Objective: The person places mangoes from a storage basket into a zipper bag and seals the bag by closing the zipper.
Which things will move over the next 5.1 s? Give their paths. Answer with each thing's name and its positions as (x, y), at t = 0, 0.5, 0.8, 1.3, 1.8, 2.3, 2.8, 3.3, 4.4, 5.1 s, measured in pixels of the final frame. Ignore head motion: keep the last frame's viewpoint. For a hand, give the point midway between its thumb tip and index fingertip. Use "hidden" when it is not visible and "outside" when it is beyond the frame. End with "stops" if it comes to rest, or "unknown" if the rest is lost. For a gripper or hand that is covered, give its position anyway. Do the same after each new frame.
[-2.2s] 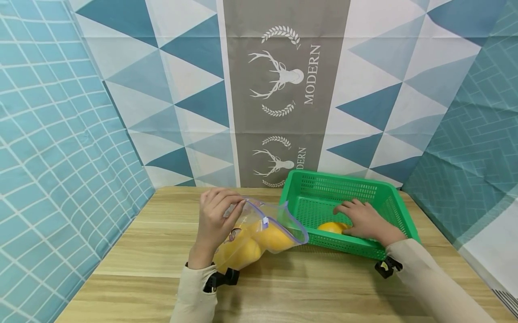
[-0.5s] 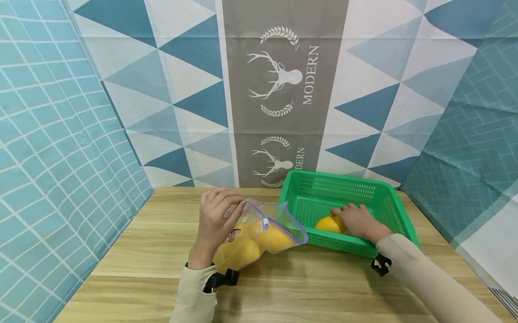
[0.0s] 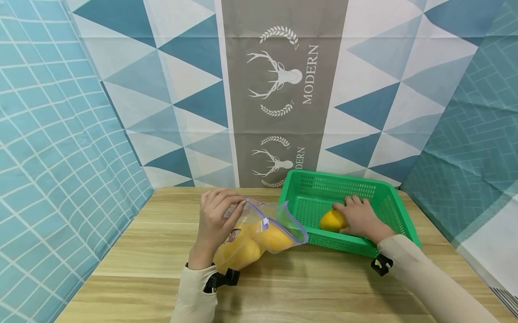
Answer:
yellow mango: (335, 221) (337, 216) (339, 212) (339, 204) (335, 200) (328, 199) (320, 202) (309, 210) (286, 221) (276, 227)
right hand: (334, 222) (335, 218) (337, 214) (338, 205) (335, 202) (331, 202) (324, 206) (312, 214) (283, 226) (269, 233)

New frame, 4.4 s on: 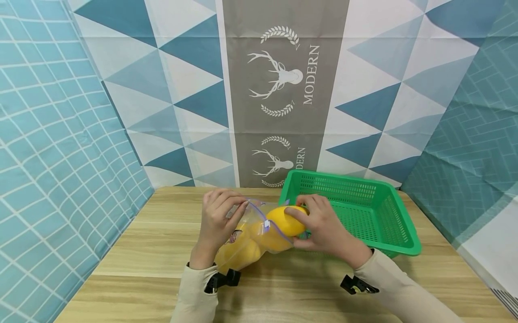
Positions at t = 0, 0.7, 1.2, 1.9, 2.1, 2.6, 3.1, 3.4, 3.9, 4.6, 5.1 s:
yellow mango: (287, 221) (277, 227) (271, 228) hidden hidden hidden hidden hidden hidden hidden hidden
right hand: (284, 226) (269, 233) (266, 229) (271, 229) (273, 229) (280, 231) (284, 241) (286, 248) (289, 251) (288, 245) (286, 231)

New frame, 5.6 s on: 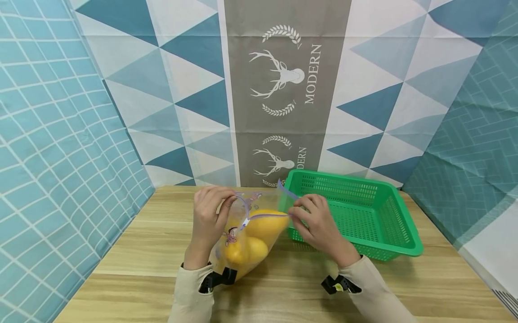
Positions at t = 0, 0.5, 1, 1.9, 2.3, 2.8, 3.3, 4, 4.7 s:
left hand: (230, 198) (228, 197) (229, 198) (234, 201) (232, 199) (224, 196) (229, 209) (237, 219) (232, 220)
right hand: (286, 217) (286, 206) (286, 200) (279, 197) stops

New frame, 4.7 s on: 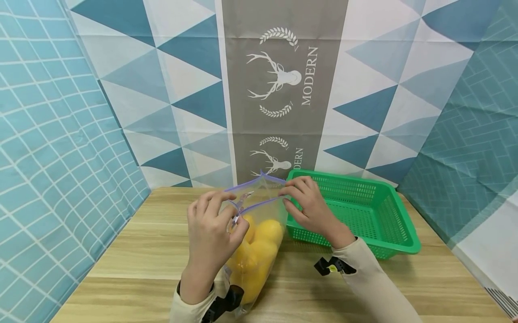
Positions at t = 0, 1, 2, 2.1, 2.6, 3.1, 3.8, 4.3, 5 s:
clear zipper bag of mangoes: (253, 242) (254, 243) (257, 242) (257, 242) (257, 242) (250, 239) (244, 236) stops
left hand: (230, 221) (233, 220) (236, 220) (236, 221) (239, 220) (219, 219) (203, 212) (198, 203) (197, 197)
right hand: (277, 199) (285, 176) (262, 174) (260, 176) (259, 182) (261, 183) (267, 186) (272, 198) (281, 208)

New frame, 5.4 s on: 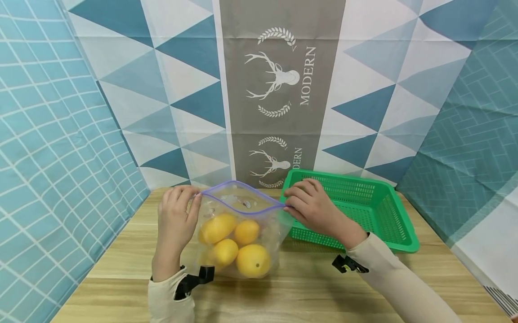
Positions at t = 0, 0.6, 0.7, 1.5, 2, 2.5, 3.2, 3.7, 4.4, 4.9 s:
clear zipper bag of mangoes: (241, 232) (240, 235) (242, 235) (258, 233) (261, 233) stops
left hand: (192, 196) (186, 197) (186, 197) (201, 196) (205, 198) (208, 199) (202, 196) stops
right hand: (281, 209) (287, 209) (290, 208) (306, 195) (309, 197) (309, 198) (309, 199) (310, 200) (306, 201) (295, 201)

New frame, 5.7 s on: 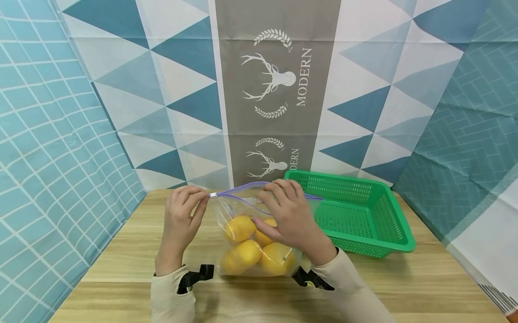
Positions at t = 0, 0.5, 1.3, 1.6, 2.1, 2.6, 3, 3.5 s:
right hand: (250, 207) (232, 201) (221, 197) (213, 199) (213, 198) (217, 197) (222, 197) (229, 198)

